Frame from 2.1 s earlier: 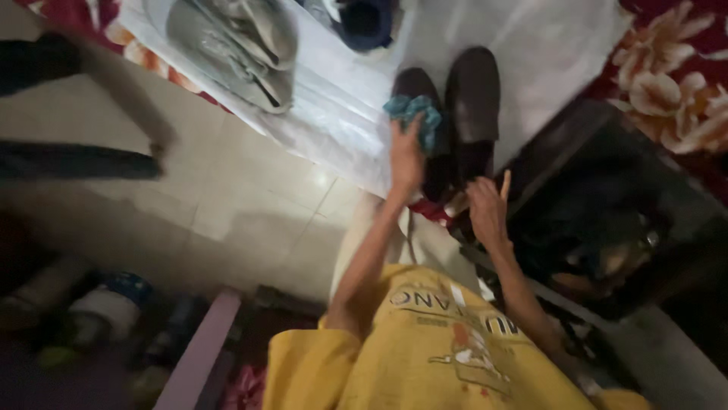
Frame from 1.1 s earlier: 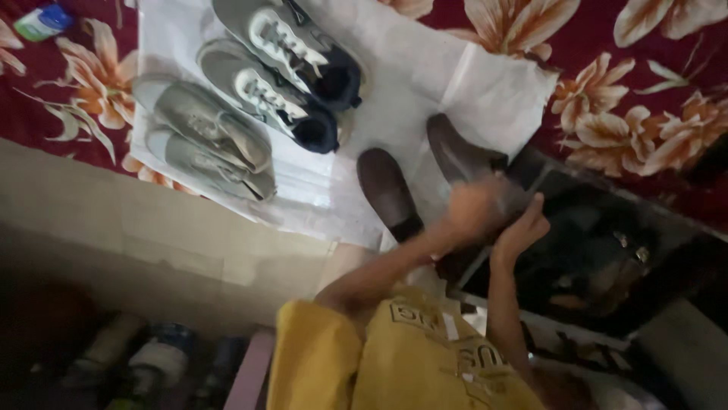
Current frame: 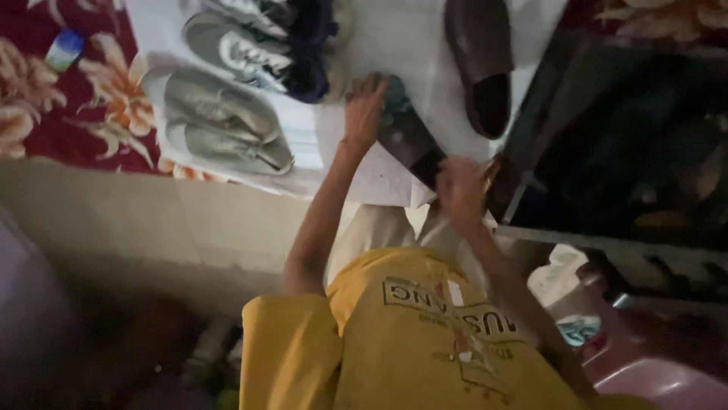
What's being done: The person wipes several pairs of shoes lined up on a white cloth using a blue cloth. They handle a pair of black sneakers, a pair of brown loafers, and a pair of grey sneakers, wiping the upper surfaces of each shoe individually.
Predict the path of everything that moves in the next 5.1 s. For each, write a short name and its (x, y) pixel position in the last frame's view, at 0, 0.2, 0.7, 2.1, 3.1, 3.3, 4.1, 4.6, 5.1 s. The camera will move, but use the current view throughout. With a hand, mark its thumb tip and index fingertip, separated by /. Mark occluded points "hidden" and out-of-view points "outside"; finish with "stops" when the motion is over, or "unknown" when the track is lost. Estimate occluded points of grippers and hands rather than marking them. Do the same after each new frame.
blue wiping cloth: (391, 100) (452, 161) (446, 151) (387, 102) (401, 115) (401, 128) (345, 110) (371, 136) (374, 132)
brown loafer: (409, 137) (410, 128) (407, 138) (405, 146) (419, 149) (411, 148) (400, 140) (395, 138) (394, 131)
brown loafer: (482, 57) (482, 57) (482, 57) (482, 57) (482, 57) (482, 57) (482, 57) (473, 83) (445, 107)
left hand: (391, 116)/(394, 83) (425, 145)/(438, 132) (430, 130)/(441, 119) (394, 112)/(395, 90) (391, 124)/(393, 100) (396, 138)/(392, 114) (348, 124)/(337, 98) (384, 148)/(367, 128) (379, 154)/(375, 126)
right hand: (442, 176)/(448, 158) (413, 188)/(418, 171) (409, 184)/(412, 174) (414, 187)/(413, 179) (457, 142)/(451, 159) (456, 138)/(447, 151) (421, 162)/(430, 166) (432, 138)/(468, 107) (418, 160)/(437, 131)

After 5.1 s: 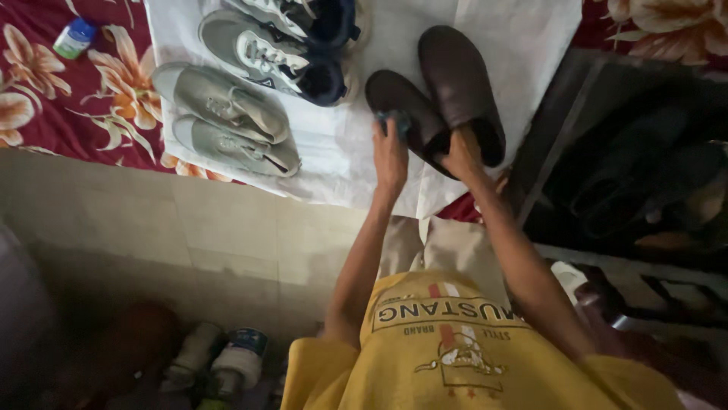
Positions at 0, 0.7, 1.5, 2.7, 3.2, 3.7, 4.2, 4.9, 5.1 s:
blue wiping cloth: (394, 122) (459, 74) (491, 50) (486, 42) (524, 78) (475, 56) outside (421, 79) (462, 48)
brown loafer: (412, 121) (397, 118) (400, 119) (385, 102) (385, 108) (383, 116) (391, 118) (400, 114) (403, 121)
brown loafer: (461, 93) (460, 97) (459, 99) (441, 83) (437, 80) (442, 97) (443, 84) (449, 83) (457, 89)
left hand: (399, 143)/(394, 116) (440, 105)/(456, 81) (467, 78)/(487, 54) (499, 81)/(520, 73) (538, 91)/(554, 92) (510, 71)/(516, 71) (453, 29)/outside (419, 93)/(433, 72) (436, 76)/(457, 53)
right hand: (437, 148)/(455, 117) (443, 129)/(449, 118) (445, 129)/(451, 121) (443, 124)/(443, 123) (445, 122)/(443, 124) (444, 122)/(445, 118) (441, 124)/(445, 122) (446, 117)/(452, 108) (448, 120)/(454, 107)

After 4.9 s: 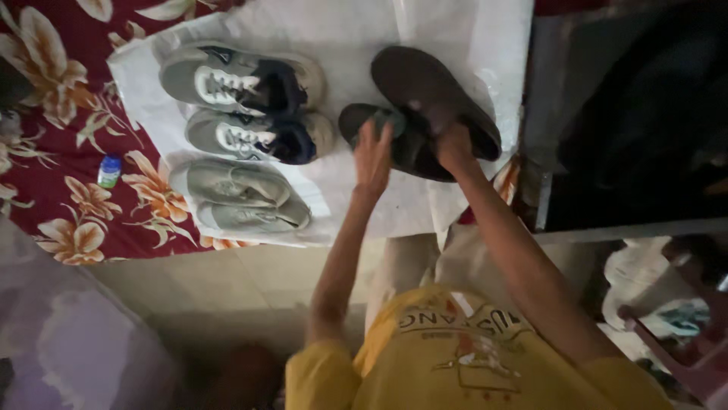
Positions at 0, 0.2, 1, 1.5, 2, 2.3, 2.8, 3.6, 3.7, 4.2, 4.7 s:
blue wiping cloth: (386, 123) (411, 85) (408, 108) (346, 227) (285, 231) (257, 204) (255, 158) (281, 97) (329, 124) (373, 126) (349, 84)
brown loafer: (399, 143) (404, 148) (418, 139) (445, 99) (481, 101) stops
brown loafer: (435, 100) (444, 103) (455, 96) (475, 57) (522, 62) stops
grey and navy sneaker: (257, 136) (257, 136) (257, 136) (257, 136) (257, 136) (275, 157) (314, 169) (338, 168) (333, 164) (333, 174) (340, 167)
grey and navy sneaker: (241, 80) (241, 80) (241, 80) (241, 80) (241, 80) (265, 111) (314, 122) (354, 119) (347, 113) (347, 119) (358, 112)
left hand: (388, 135)/(394, 114) (398, 116)/(407, 91) (397, 131)/(402, 107) (337, 223)/(323, 210) (269, 234)/(261, 226) (246, 207)/(231, 198) (289, 155)/(280, 133) (329, 107)/(331, 82) (369, 130)/(380, 106) (409, 130)/(424, 123) (371, 104)/(386, 90)
right hand: (434, 138)/(436, 128) (435, 141)/(437, 126) (440, 138)/(441, 121) (465, 121)/(472, 100) (299, 164)/(278, 124) (313, 142)/(302, 133) (355, 164)/(355, 160) (372, 159)/(373, 158) (369, 157)/(371, 153) (375, 160)/(377, 153) (379, 158)/(381, 153)

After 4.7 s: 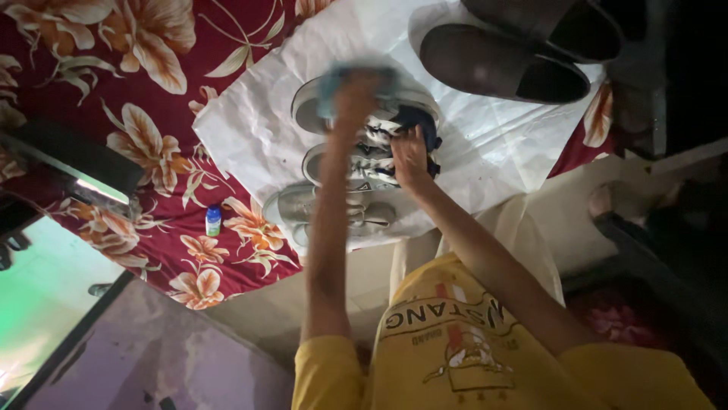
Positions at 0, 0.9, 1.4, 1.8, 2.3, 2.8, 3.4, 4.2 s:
blue wiping cloth: (347, 84) (317, 88) (330, 152) (344, 174) (356, 182) (360, 180) (316, 181) (345, 182)
grey and navy sneaker: (364, 166) (367, 155) (364, 145) (356, 142) (354, 138) (355, 137) (366, 136) (342, 140)
grey and navy sneaker: (366, 109) (367, 101) (369, 84) (367, 81) (370, 69) (377, 66) (376, 63) (366, 63)
left hand: (373, 97)/(384, 79) (346, 125)/(339, 100) (359, 174)/(341, 149) (359, 174)/(339, 159) (374, 183)/(346, 174) (363, 180)/(343, 177) (336, 167)/(309, 159) (350, 164)/(325, 157)
right hand: (397, 148)/(398, 143) (397, 141)/(398, 135) (409, 118)/(409, 118) (412, 123)/(408, 119) (413, 115)/(410, 106) (419, 110)/(414, 103) (412, 106)/(414, 99) (408, 107)/(407, 98)

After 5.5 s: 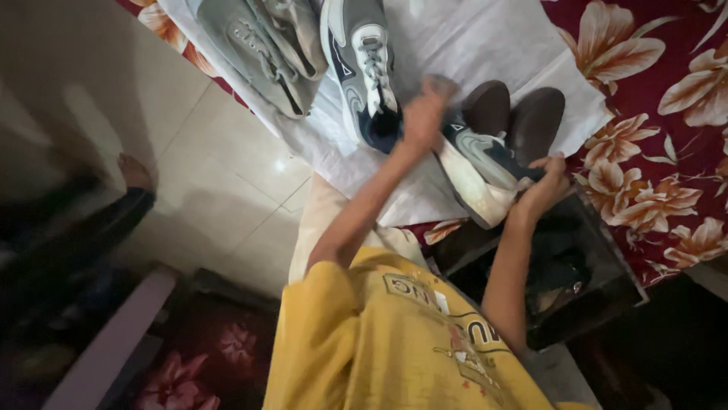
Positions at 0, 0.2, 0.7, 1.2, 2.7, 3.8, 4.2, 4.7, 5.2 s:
blue wiping cloth: (444, 100) (494, 155) (510, 172) (488, 139) (487, 158) (378, 41) (361, 13) (383, 95) (383, 132)
grey and navy sneaker: (364, 66) (364, 66) (364, 66) (364, 66) (364, 66) (348, 101) (338, 95) (340, 84) (335, 87)
grey and navy sneaker: (480, 166) (473, 144) (463, 144) (461, 154) (464, 140) (425, 78) stops
left hand: (450, 126)/(467, 98) (472, 170)/(492, 143) (485, 179)/(502, 149) (472, 140)/(479, 113) (476, 166)/(492, 140) (374, 80)/(387, 74) (364, 86)/(369, 81) (370, 133)/(377, 127) (359, 98)/(365, 86)
right hand: (561, 153)/(536, 169) (564, 150)/(539, 167) (552, 149)/(528, 167) (549, 145)/(524, 164) (557, 146)/(538, 163) (328, 163)/(330, 157) (318, 155)/(318, 154) (325, 149)/(324, 146) (324, 149)/(323, 144)

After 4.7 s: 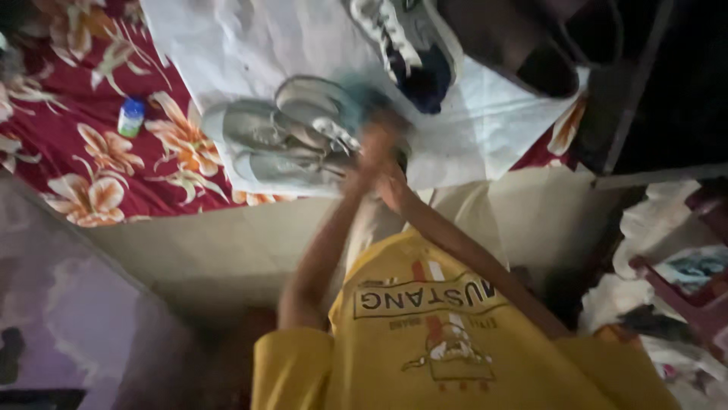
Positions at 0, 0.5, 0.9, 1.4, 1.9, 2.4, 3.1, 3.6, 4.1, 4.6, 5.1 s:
blue wiping cloth: (366, 100) (399, 118) (372, 116) (294, 152) (347, 112) (395, 117) (297, 112) (345, 135) (319, 96) (311, 71) (392, 98)
grey and navy sneaker: (339, 123) (340, 127) (335, 126) (323, 134) (336, 133) (327, 119) (335, 136) (356, 126) (371, 121) (372, 120) (363, 118)
left hand: (384, 133)/(386, 123) (357, 118)/(355, 105) (364, 133)/(371, 119) (284, 161)/(257, 159) (364, 126)/(347, 105) (362, 126)/(353, 101) (285, 108)/(271, 98) (348, 142)/(335, 121) (329, 117)/(314, 94) (355, 98)/(354, 77) (396, 129)/(400, 115)
right hand: (374, 170)/(373, 167) (375, 169)/(373, 166) (376, 168)/(373, 164) (379, 171)/(370, 157) (384, 91)/(397, 93) (398, 67)/(408, 73) (381, 137)/(390, 137) (387, 165)/(392, 163) (390, 167)/(397, 165) (386, 163)/(392, 161) (399, 142)/(400, 146)

